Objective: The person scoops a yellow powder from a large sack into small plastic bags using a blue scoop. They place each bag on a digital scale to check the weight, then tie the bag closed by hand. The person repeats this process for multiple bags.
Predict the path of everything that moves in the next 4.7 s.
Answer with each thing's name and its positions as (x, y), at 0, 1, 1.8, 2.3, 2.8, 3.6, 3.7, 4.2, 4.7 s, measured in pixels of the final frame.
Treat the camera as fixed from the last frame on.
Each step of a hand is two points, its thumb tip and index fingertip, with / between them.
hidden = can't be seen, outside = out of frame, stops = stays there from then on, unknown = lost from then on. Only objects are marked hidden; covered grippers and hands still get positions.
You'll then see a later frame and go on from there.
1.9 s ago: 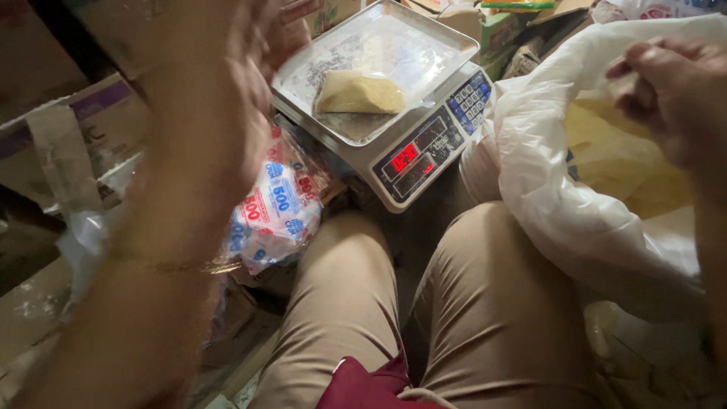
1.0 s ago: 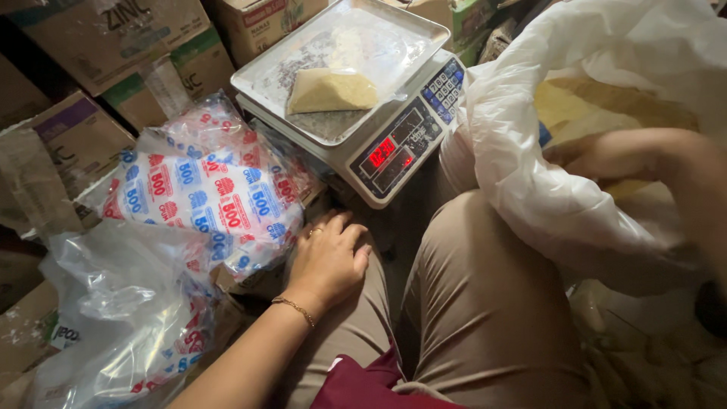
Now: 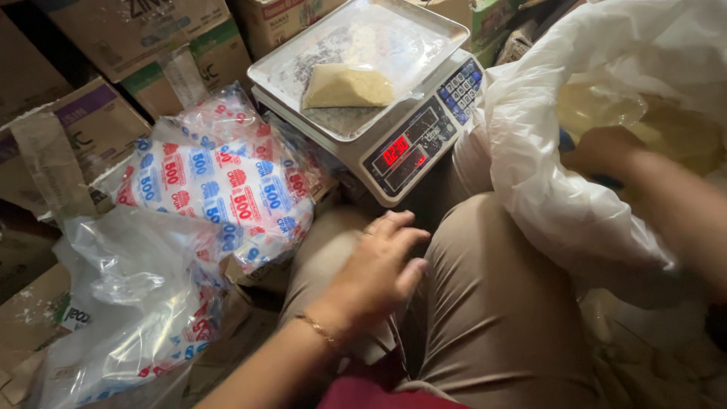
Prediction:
small clear plastic bag of yellow powder: (349, 87) (349, 87) (330, 85) (351, 87) (343, 85) (321, 89) stops
blue plastic scoop: (570, 145) (618, 131) (620, 49) (453, 85) (416, 98) (430, 103) (426, 103) (399, 114) (370, 101)
left hand: (421, 267)/(419, 236) (419, 248)/(418, 209) (370, 117)/(377, 87) (321, 98)/(334, 68) (313, 93)/(334, 46) (389, 109)/(392, 107) (385, 113)/(387, 107) (356, 214)/(360, 199) (357, 255)/(358, 234)
right hand: (563, 134)/(576, 137) (639, 130)/(617, 153) (659, 66)/(621, 86) (471, 112)/(459, 114) (449, 137)/(437, 140) (458, 142)/(448, 146) (456, 141)/(448, 147) (443, 142)/(438, 148) (429, 82)/(430, 100)

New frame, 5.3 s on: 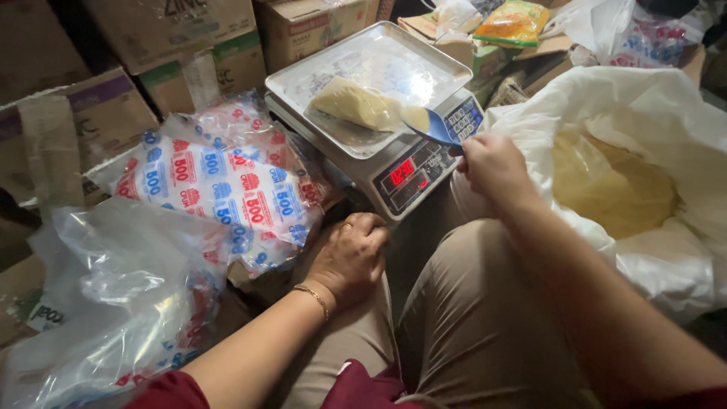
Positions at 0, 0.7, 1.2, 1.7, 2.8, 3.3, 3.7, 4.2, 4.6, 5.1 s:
small clear plastic bag of yellow powder: (356, 105) (356, 105) (356, 105) (356, 105) (356, 105) (356, 105) (356, 105) (356, 105) (362, 90) (381, 79)
blue plastic scoop: (434, 126) (459, 129) (461, 131) (442, 130) (471, 117) (632, 137) (573, 193) hidden hidden hidden
left hand: (382, 256)/(386, 237) (384, 255)/(384, 240) (383, 254)/(383, 244) (384, 256)/(383, 238) (383, 255)/(382, 243) (382, 254)/(382, 242) (391, 253)/(391, 243) (413, 156)/(422, 137) (411, 116)/(407, 112) outside
right hand: (465, 140)/(456, 158) (487, 155)/(472, 162) (492, 157)/(476, 164) (475, 151)/(463, 160) (522, 137)/(505, 149) (678, 161)/(663, 171) (601, 204)/(598, 213) (600, 161)/(588, 147) (501, 207)/(489, 197) (501, 178)/(483, 163)

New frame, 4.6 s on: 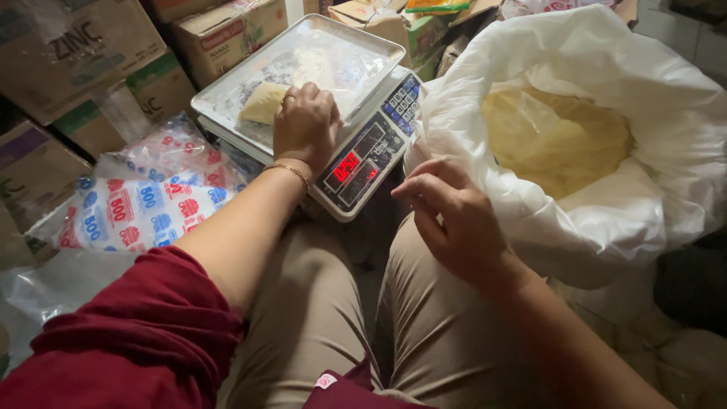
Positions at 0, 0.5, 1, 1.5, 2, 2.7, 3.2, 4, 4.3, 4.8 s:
small clear plastic bag of yellow powder: (278, 103) (286, 89) (397, 164) (476, 217) (483, 214) stops
left hand: (337, 119)/(330, 116) (278, 2)/(267, 3) (382, 93)/(368, 89) (450, 163)/(441, 151) (478, 264)/(469, 210) (487, 265)/(475, 208) (480, 262)/(474, 200) (477, 263)/(475, 208) stops
right hand: (417, 199)/(402, 191) (414, 169)/(394, 157) (448, 98)/(442, 100) (529, 160)/(535, 173) (547, 165)/(545, 132) (507, 185)/(489, 148) (523, 174)/(537, 158) (480, 130)/(486, 137) (496, 146)/(471, 133) (495, 132)/(475, 122)

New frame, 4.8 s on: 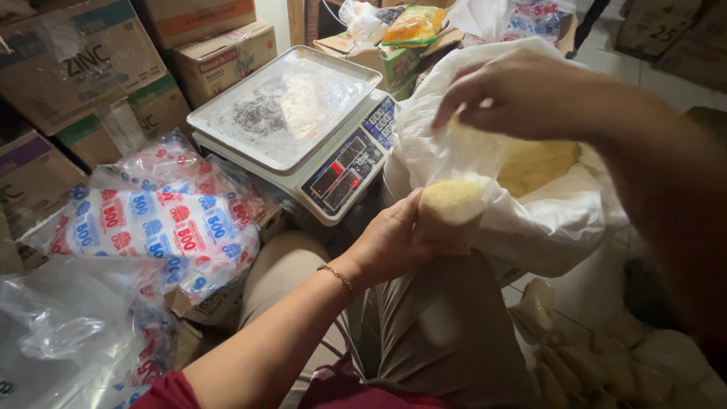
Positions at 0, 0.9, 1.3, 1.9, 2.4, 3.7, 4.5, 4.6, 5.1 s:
small clear plastic bag of yellow powder: (452, 209) (466, 215) (462, 236) (459, 237) (463, 237) (475, 230) (395, 202) (396, 189) (408, 211)
left hand: (446, 245)/(446, 195) (486, 246)/(478, 189) (518, 214)/(502, 208) (498, 210)/(492, 197) (505, 212)/(496, 201) (488, 200)/(485, 201) (392, 179)/(396, 177) (384, 182)/(389, 180) (409, 215)/(407, 216)
right hand: (454, 128)/(439, 122) (475, 181)/(466, 173) (505, 161)/(496, 167) (500, 184)/(491, 159) (504, 176)/(506, 162) (497, 158)/(490, 167) (367, 200)/(363, 183) (355, 196)/(353, 185) (344, 195)/(333, 174)

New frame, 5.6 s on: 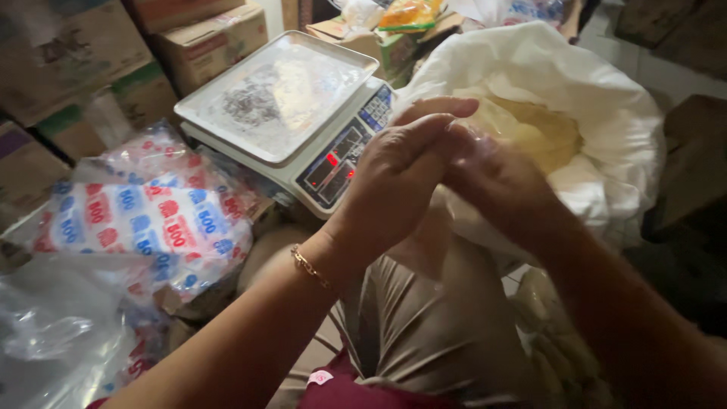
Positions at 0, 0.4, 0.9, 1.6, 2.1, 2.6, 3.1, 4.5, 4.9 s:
small clear plastic bag of yellow powder: (429, 233) (474, 220) (489, 223) (455, 239) (452, 177) (489, 232) (457, 228) (492, 230) (482, 233)
left hand: (456, 140)/(476, 131) (498, 219)/(501, 163) (514, 207)/(497, 221) (475, 217)/(486, 210) (467, 92)/(465, 89) (471, 142)/(468, 134) (458, 166)/(460, 170) (496, 198)/(492, 199) (492, 213)/(483, 185)
right hand: (445, 170)/(433, 153) (489, 177)/(476, 181) (527, 162)/(533, 178) (514, 199)/(507, 218) (484, 140)/(475, 163) (480, 153)/(458, 148) (488, 181)/(489, 175) (506, 207)/(513, 190) (501, 218)/(494, 205)

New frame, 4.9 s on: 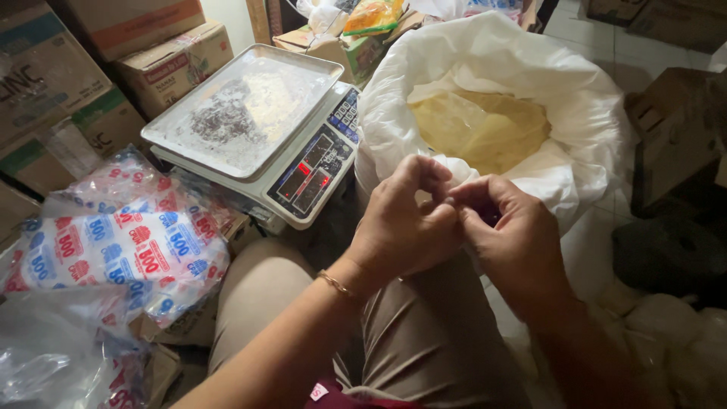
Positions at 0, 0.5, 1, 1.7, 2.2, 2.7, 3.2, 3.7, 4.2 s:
small clear plastic bag of yellow powder: (443, 227) (438, 242) (442, 244) (450, 244) (444, 248) (450, 246) (438, 254) (445, 237) (449, 231)
left hand: (450, 206)/(440, 179) (443, 209)/(446, 183) (438, 195)/(430, 176) (447, 200)/(429, 179) (445, 221)/(444, 220) (451, 209)/(446, 209) (446, 218)/(450, 209) (456, 224)/(449, 198) (469, 217)/(451, 207)
right hand: (460, 210)/(452, 197) (461, 213)/(456, 204) (452, 208)/(458, 197) (452, 215)/(459, 213) (505, 160)/(512, 161) (454, 227)/(454, 215) (465, 216)/(470, 209) (472, 201)/(473, 197) (475, 199)/(477, 194)

